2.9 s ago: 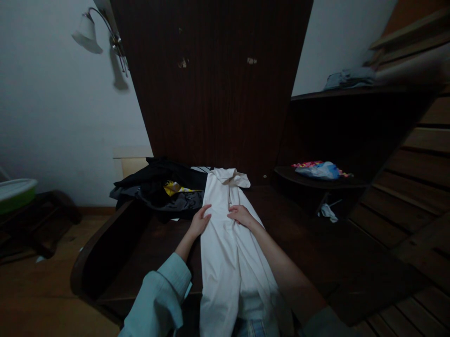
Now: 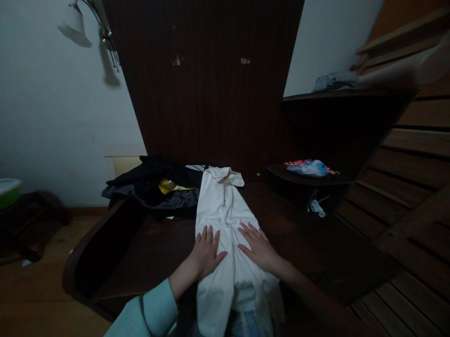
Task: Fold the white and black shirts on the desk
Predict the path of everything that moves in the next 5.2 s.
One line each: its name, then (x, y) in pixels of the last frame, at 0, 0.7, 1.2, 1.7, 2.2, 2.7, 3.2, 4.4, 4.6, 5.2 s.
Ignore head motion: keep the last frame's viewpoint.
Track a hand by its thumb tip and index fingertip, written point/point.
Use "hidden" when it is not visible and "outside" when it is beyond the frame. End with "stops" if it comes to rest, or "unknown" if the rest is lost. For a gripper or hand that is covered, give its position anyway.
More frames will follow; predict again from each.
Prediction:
white collared shirt: (228, 240) (229, 224) (230, 232) stops
left hand: (225, 252)/(219, 233) (219, 206)/(219, 202) (211, 215)/(214, 209) (207, 298)/(210, 257) (194, 289)/(202, 260) (192, 297)/(203, 272) (224, 288)/(234, 272) (240, 279)/(248, 280) (242, 280)/(248, 284) (203, 247)/(206, 243)
right hand: (239, 246)/(238, 231) (229, 204)/(232, 197) (236, 210)/(237, 198) (245, 309)/(233, 271) (249, 283)/(236, 277) (252, 281)/(240, 275) (260, 269)/(253, 254) (295, 287)/(289, 288) (293, 288)/(290, 292) (258, 234)/(254, 226)

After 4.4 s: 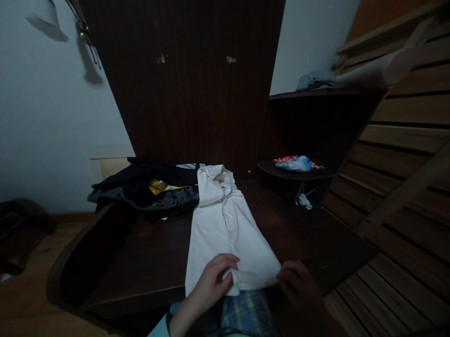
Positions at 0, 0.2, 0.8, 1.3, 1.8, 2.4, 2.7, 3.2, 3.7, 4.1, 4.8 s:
left hand: (231, 273)/(239, 274) (234, 274)/(239, 277) (196, 245)/(199, 241) (198, 300)/(206, 271) (185, 292)/(201, 270) (184, 294)/(195, 269) (193, 292)/(200, 272) (195, 217)/(193, 218) (193, 217)/(193, 219) (191, 214)/(193, 217) (195, 217)/(193, 222)
right hand: (283, 276)/(278, 277) (282, 277)/(278, 282) (249, 229)/(245, 222) (244, 230)/(241, 222) (244, 231)/(241, 222) (243, 230)/(241, 222) (243, 228)/(241, 222) (222, 218)/(224, 221) stops

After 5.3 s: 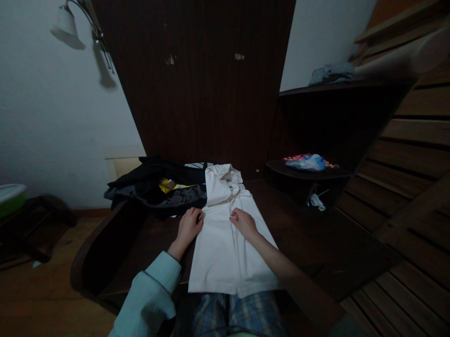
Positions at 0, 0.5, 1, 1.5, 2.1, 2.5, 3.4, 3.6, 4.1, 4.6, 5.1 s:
left hand: (202, 220)/(204, 217) (217, 293)/(224, 256) (220, 295)/(234, 276) (217, 218)/(218, 211) (232, 224)/(234, 217) (230, 222)/(231, 217) (232, 225)/(235, 223) (233, 226)/(235, 222) (234, 226)/(237, 221) (234, 226)/(236, 217) (239, 235)/(239, 220)
right hand: (232, 218)/(231, 218) (226, 228)/(223, 227) (236, 234)/(227, 231) (237, 235)/(228, 234) (259, 219)/(260, 218) (264, 216)/(261, 219) (276, 240)/(274, 243) (277, 241)/(277, 245) (288, 268)/(282, 268) (290, 266)/(287, 270) (259, 271)/(251, 252)

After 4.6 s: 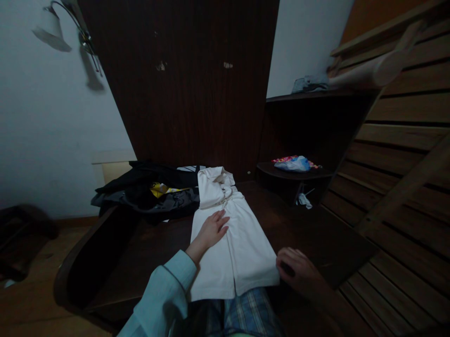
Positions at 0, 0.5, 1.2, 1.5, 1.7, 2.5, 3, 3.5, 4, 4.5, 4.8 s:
left hand: (227, 228)/(229, 219) (232, 236)/(232, 222) (247, 257)/(239, 235) (248, 261)/(240, 238) (249, 264)/(241, 239) (245, 264)/(241, 240) (223, 264)/(221, 243) (218, 238)/(216, 224) (221, 225)/(213, 214) (230, 242)/(225, 226) (231, 245)/(230, 227)
right hand: (280, 263)/(278, 267) (252, 270)/(244, 252) (236, 223)/(235, 213) (225, 212)/(225, 212) (219, 211)/(219, 210) (230, 212)/(226, 205) (250, 251)/(246, 236) (239, 231)/(239, 219) (229, 224)/(229, 215) (229, 242)/(231, 223) (232, 244)/(231, 226)

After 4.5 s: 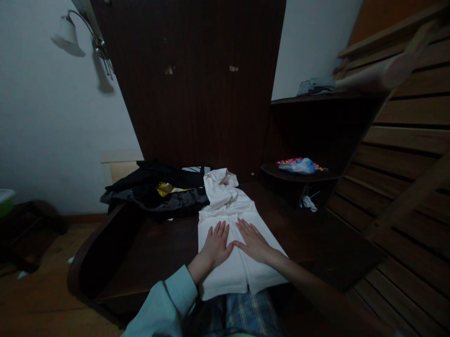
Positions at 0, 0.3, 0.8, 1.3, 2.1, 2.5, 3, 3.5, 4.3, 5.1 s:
white collared shirt: (231, 231) (231, 232) (232, 232) (232, 233) (233, 230) (232, 231) (233, 232) (239, 251) (232, 220) (235, 236)
left hand: (233, 243)/(229, 226) (234, 245)/(234, 228) (234, 248)/(238, 234) unknown
right hand: (232, 242)/(234, 224) (235, 244)/(234, 226) (247, 217)/(253, 208) (242, 229)/(233, 222) (268, 238)/(261, 229) (289, 277)/(273, 262) (291, 283)/(279, 270) (325, 282)/(311, 280) (257, 205)/(257, 205) (286, 265)/(296, 270)

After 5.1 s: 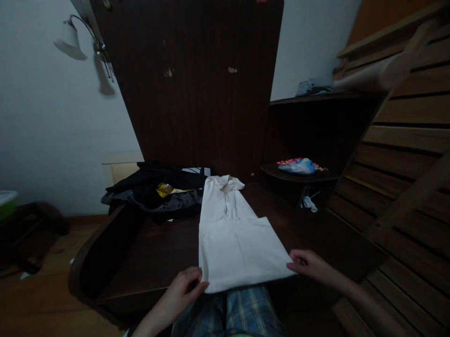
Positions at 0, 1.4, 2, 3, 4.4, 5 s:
left hand: (210, 280)/(201, 293) (231, 233)/(230, 229) (228, 224)/(231, 223) (215, 220)/(211, 221) (206, 217)/(206, 221) (203, 216)/(202, 221)
right hand: (285, 265)/(296, 270) (239, 232)/(239, 228) (237, 224)/(236, 224) (250, 217)/(252, 218) (258, 211)/(258, 211) (253, 211)/(256, 215)

